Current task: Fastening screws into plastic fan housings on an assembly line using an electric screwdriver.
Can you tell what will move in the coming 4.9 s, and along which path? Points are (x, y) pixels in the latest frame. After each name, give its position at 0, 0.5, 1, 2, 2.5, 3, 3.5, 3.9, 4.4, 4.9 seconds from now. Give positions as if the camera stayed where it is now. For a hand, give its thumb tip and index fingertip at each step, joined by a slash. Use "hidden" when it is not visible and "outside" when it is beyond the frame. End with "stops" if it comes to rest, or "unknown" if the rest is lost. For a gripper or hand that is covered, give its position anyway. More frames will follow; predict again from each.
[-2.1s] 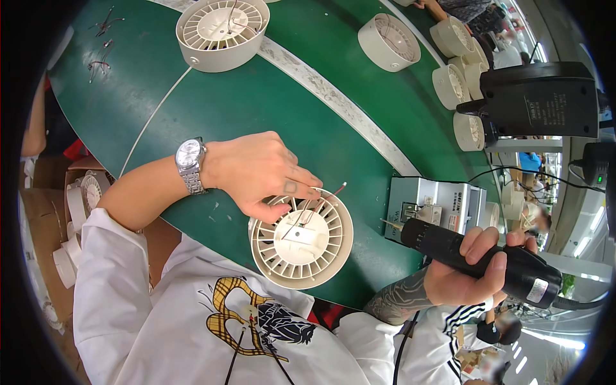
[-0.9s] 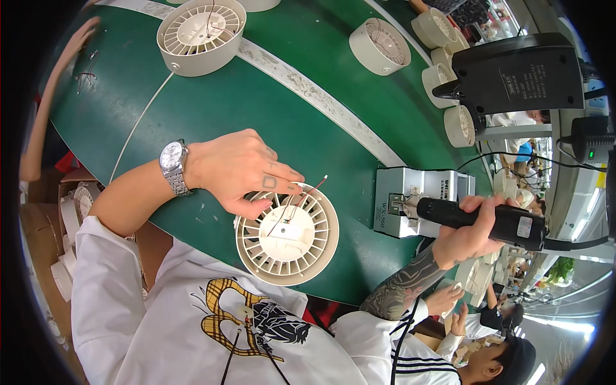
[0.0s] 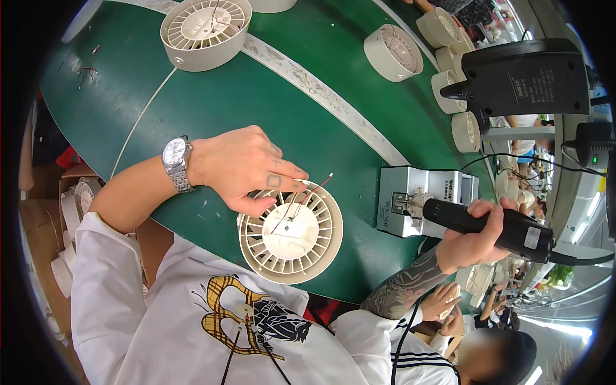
black electric screwdriver: (489, 228) (481, 221) (487, 231) (426, 207) (421, 200) (417, 202) (410, 216) (411, 180) (477, 235) (471, 219)
left hand: (268, 197)/(295, 189) (266, 197)/(296, 189) (269, 197)/(295, 188) (273, 207)/(297, 193) (273, 208)/(296, 195) (275, 209)/(295, 195) (275, 206)/(291, 194) (273, 202)/(295, 194) (273, 196)/(292, 187) (272, 195)/(285, 186)
right hand: (495, 202)/(520, 198) (490, 199)/(515, 196) (501, 213)/(526, 206) (413, 195)/(470, 141) (407, 181)/(469, 139) (398, 193)/(455, 137) (388, 204)/(425, 172) (372, 167)/(402, 135) (489, 218)/(507, 207) (478, 197)/(492, 193)

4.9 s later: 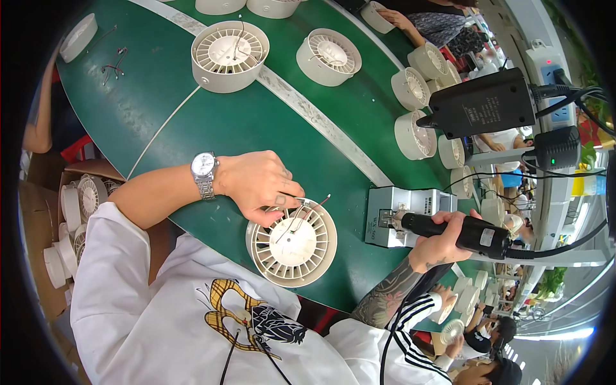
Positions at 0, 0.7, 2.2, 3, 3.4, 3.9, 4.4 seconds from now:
black electric screwdriver: (454, 232) (460, 233) (455, 226) (452, 235) (397, 209) (392, 203) (393, 186)
right hand: (459, 212)/(472, 209) (469, 217)/(480, 211) (458, 205)/(472, 202) (473, 228)/(484, 210) (383, 198)/(410, 169) (371, 189)/(397, 164) (372, 168)/(387, 155)

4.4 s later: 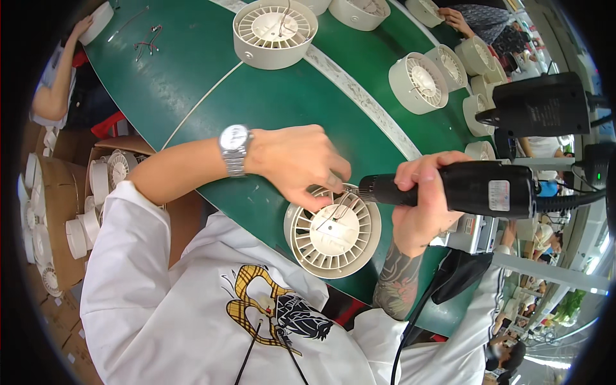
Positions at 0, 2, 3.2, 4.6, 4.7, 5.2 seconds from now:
black electric screwdriver: (448, 189) (527, 346) (528, 341) (527, 321) (528, 320) (526, 325)
white round fan housing: (333, 231) (503, 172) (526, 161) stops
white round fan housing: (449, 67) (449, 67) (500, 123) (375, 225) stops
white round fan housing: (419, 83) (419, 83) (419, 83) (448, 123) (448, 120) (466, 128)
left hand: (320, 202)/(322, 188) (477, 160)/(482, 153) (486, 131)/(489, 116) (438, 118)/(447, 111) (435, 117)/(445, 110) (446, 109)/(450, 99)
right hand: (428, 166)/(445, 153) (515, 355)/(539, 333) (522, 351)/(544, 330) (530, 319)/(546, 301) (530, 316)/(547, 300) (530, 323)/(548, 298)

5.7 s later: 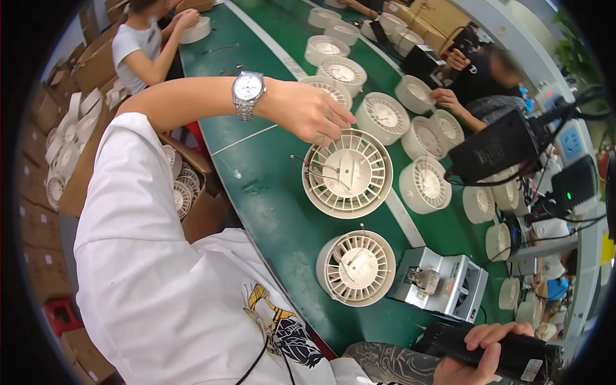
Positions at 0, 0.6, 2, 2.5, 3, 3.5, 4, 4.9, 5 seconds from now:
black electric screwdriver: (489, 354) (479, 355) (494, 363) (498, 345) (486, 345) (489, 331) (497, 337) (490, 323) (490, 319)
white round fan housing: (347, 173) (321, 197) stops
white round fan housing: (382, 117) (382, 117) (408, 134) (359, 144) (252, 100) (245, 131) stops
white round fan housing: (326, 51) (326, 51) (326, 51) (326, 51) (326, 51) (326, 51) (362, 70) (270, 64) (266, 68)
left hand: (322, 132)/(328, 130) (298, 164)/(303, 162) (382, 137)/(384, 123) (299, 144)/(312, 131) (217, 125)/(214, 109) (217, 126)/(213, 113) (353, 80)/(348, 76) (246, 58)/(243, 64) (244, 63)/(241, 69)
right hand: (499, 348)/(524, 327) (496, 347)/(525, 329) (499, 355)/(527, 334) (495, 335)/(519, 315) (496, 335)/(521, 313) (491, 323)/(520, 301) (489, 323)/(516, 304) (471, 309)/(501, 289) (470, 306)/(499, 287)

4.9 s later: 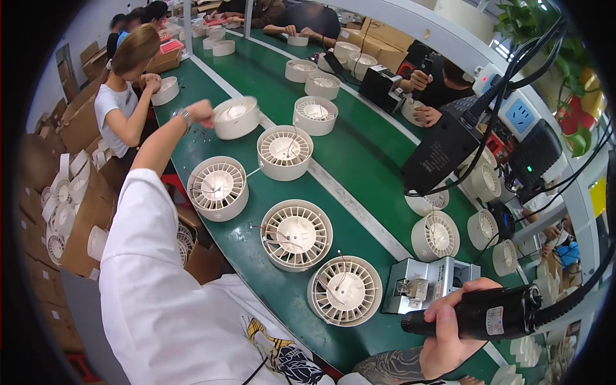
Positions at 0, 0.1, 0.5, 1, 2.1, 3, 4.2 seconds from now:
black electric screwdriver: (472, 315) (471, 312) (474, 312) (474, 321) (408, 291) (459, 282) (464, 272)
white round fan housing: (345, 291) (345, 291) (345, 291) (345, 291) (345, 291) (339, 307) (339, 305)
white round fan housing: (236, 117) (232, 121) (234, 136) stops
white round fan housing: (315, 115) (315, 115) (315, 115) (276, 96) hidden hidden hidden
left hand: (214, 114)/(212, 119) (213, 119)/(211, 125) (288, 117)/(296, 105) (283, 98)/(281, 92) (307, 313)/(318, 300) (306, 323)/(321, 304) (307, 321)/(322, 296)
right hand: (446, 307)/(476, 280) (445, 304)/(474, 279) (451, 302)/(481, 275) (459, 308)/(487, 279) (408, 282)/(435, 255) (455, 266)/(477, 256) (459, 256)/(473, 248)

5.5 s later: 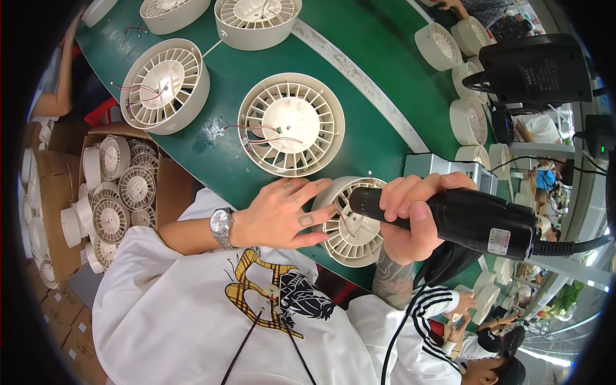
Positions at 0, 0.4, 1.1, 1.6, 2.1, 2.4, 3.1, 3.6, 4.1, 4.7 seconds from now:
black electric screwdriver: (448, 217) (441, 216) (436, 203) (505, 237) (502, 212) (500, 208) (500, 210) (497, 216) (452, 239) (444, 228)
left hand: (322, 235)/(332, 211) (322, 238)/(332, 213) (318, 250)/(332, 223) (320, 246)/(330, 220) (319, 248)/(330, 221) (319, 248)/(330, 221) (319, 247)/(330, 220) (320, 246)/(329, 221) (318, 244)/(333, 227) (316, 244)/(330, 226)
right hand: (417, 210)/(450, 169) (409, 206)/(443, 167) (386, 186)/(421, 158) (513, 224)/(536, 212) (501, 194)/(519, 185) (498, 188)/(512, 181) (497, 190)/(516, 182) (499, 199)/(515, 186) (430, 237)/(468, 198) (408, 213)/(442, 177)

